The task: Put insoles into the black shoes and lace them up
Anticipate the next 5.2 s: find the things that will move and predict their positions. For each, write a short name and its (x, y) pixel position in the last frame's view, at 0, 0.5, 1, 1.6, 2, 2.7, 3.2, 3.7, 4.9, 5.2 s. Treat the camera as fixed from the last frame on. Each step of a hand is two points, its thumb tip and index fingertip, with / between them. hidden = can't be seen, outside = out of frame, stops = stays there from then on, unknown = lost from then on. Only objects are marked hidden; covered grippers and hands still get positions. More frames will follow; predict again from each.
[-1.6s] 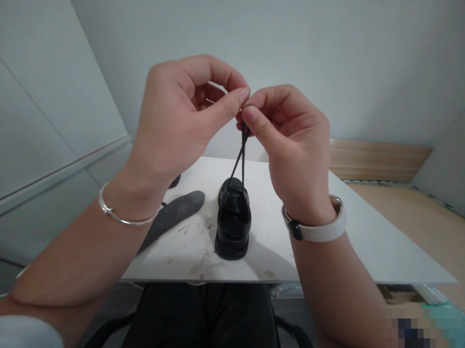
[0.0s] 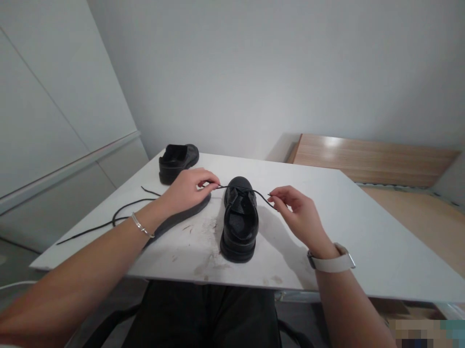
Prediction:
black shoelace: (243, 190) (241, 195) (243, 196) (242, 195) (242, 193) (255, 171) (243, 174) (242, 193) (242, 196) (241, 198)
left hand: (217, 185)/(219, 187) (223, 193)/(225, 198) (228, 193)/(229, 198) (236, 201)/(238, 198) (232, 197)/(231, 201) (264, 145)/(259, 147) (253, 152)/(250, 150) (214, 168)/(213, 170) (235, 200)/(236, 200) (232, 204)/(239, 200)
right hand: (272, 197)/(272, 196) (257, 199)/(254, 201) (258, 196)/(251, 200) (251, 201)/(244, 201) (254, 198)/(247, 201) (260, 139)/(260, 142) (246, 156)/(244, 152) (278, 174)/(276, 177) (252, 200)/(245, 202) (254, 206)/(243, 199)

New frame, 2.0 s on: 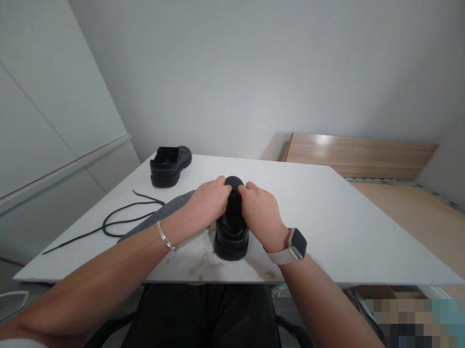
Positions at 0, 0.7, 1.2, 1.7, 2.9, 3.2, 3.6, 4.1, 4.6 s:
black shoelace: (235, 191) (243, 169) (232, 172) (233, 191) (234, 195) (234, 196) (235, 194) (236, 182) (235, 188)
left hand: (225, 196)/(224, 200) (250, 143)/(246, 146) (240, 150)/(238, 148) (205, 168)/(204, 170) (227, 199)/(229, 199) (225, 203)/(232, 199) (229, 194)/(228, 199) (241, 167)/(236, 168) (241, 183)/(241, 189)
right hand: (247, 195)/(240, 199) (245, 138)/(245, 140) (233, 155)/(232, 151) (267, 171)/(265, 174) (244, 198)/(238, 200) (246, 204)/(236, 198) (244, 196)/(237, 200) (236, 168)/(236, 167) (241, 168)/(234, 171)

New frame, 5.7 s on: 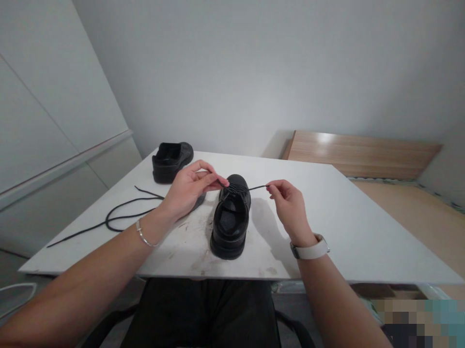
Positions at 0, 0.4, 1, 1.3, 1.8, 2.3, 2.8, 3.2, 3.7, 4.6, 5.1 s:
black leather shoe: (231, 217) (231, 217) (231, 217) (231, 217) (231, 217) (231, 217) (231, 217) (228, 206) (255, 185) (277, 167) (277, 162)
black shoelace: (243, 189) (240, 186) (247, 187) (246, 195) (242, 195) (239, 186) (235, 192) (233, 192) (257, 167) (279, 158) (280, 157)
left hand: (221, 176)/(214, 177) (247, 185)/(244, 189) (244, 188)/(244, 195) (244, 194)/(248, 192) (240, 187)/(253, 188) (238, 186)/(237, 184) (231, 200)/(225, 204) (174, 175)/(171, 164) (163, 165)/(159, 155) (169, 171)/(166, 161) (168, 172)/(165, 161)
right hand: (267, 185)/(266, 188) (246, 179)/(244, 177) (266, 181)/(265, 181) (258, 187)/(254, 192) (241, 189)/(240, 196) (239, 185)/(236, 188) (243, 191)/(242, 190) (202, 259)/(219, 234) (257, 188)/(258, 193) (283, 175)/(288, 157) (277, 175)/(273, 168)

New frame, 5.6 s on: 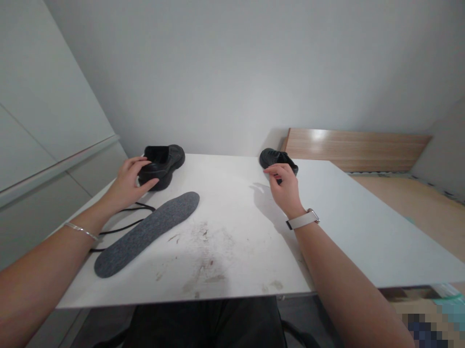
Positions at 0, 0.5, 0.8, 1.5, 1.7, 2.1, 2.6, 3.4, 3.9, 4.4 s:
black leather shoe: (161, 166) (161, 166) (161, 166) (161, 166) (161, 166) (162, 166) (185, 146) (231, 229) stops
gray felt insole: (148, 231) (148, 231) (148, 231) (148, 231) (148, 231) (148, 231) (148, 231) (148, 231) (158, 223) (175, 189)
left hand: (156, 177)/(153, 165) (157, 178)/(152, 164) (157, 178)/(152, 164) (157, 178)/(152, 164) (157, 178)/(153, 164) (160, 171)/(155, 164) (192, 176)/(182, 175) (220, 242)/(231, 221) (175, 208)/(176, 196) (169, 165)/(156, 156)
right hand: (272, 175)/(264, 173) (267, 178)/(259, 179) (265, 179)/(257, 180) (262, 183)/(253, 183) (261, 183)/(252, 184) (259, 187)/(250, 187) (258, 188)/(248, 189) (258, 186)/(250, 187) (259, 187)/(251, 188) (225, 192)/(231, 165)

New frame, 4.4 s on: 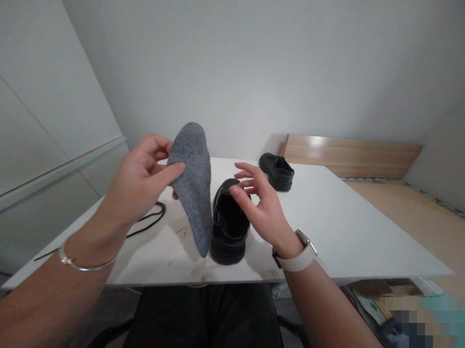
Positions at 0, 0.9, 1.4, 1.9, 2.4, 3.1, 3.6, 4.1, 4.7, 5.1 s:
black leather shoe: (231, 222) (231, 222) (253, 223) (252, 225) (251, 228) (253, 227) (226, 222) (219, 227) (213, 226) (213, 226)
gray felt insole: (193, 184) (191, 206) (269, 178) (267, 210) hidden hidden hidden hidden (212, 222) (212, 222)
left hand: (188, 165)/(177, 157) (234, 199)/(236, 198) (238, 192)/(232, 199) (240, 192)/(236, 199) (240, 193)/(233, 200) (241, 193)/(235, 199) (228, 183)/(226, 186) (227, 184)/(226, 186) (159, 208)/(159, 193) (165, 200)/(159, 205)
right hand: (232, 187)/(236, 167) (216, 235)/(215, 234) (278, 204)/(277, 203) (282, 219)/(290, 222) (240, 206)/(237, 216) unknown

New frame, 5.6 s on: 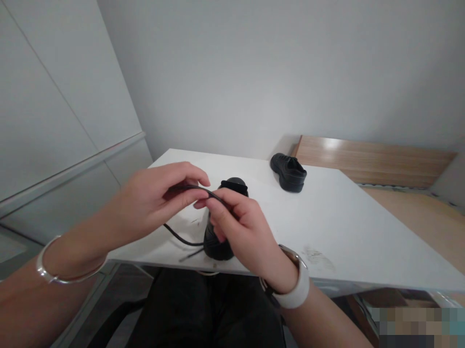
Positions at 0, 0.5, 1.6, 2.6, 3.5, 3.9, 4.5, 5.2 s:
black shoelace: (200, 191) (224, 214) (235, 154) (235, 185) (249, 192) (255, 199) stops
right hand: (203, 202)/(198, 207) (263, 212)/(257, 218) (401, 155)/(399, 151) (248, 187)/(248, 189) (249, 194)/(247, 195) (247, 195)/(246, 195) (254, 198)/(230, 194) (253, 198)/(234, 190)

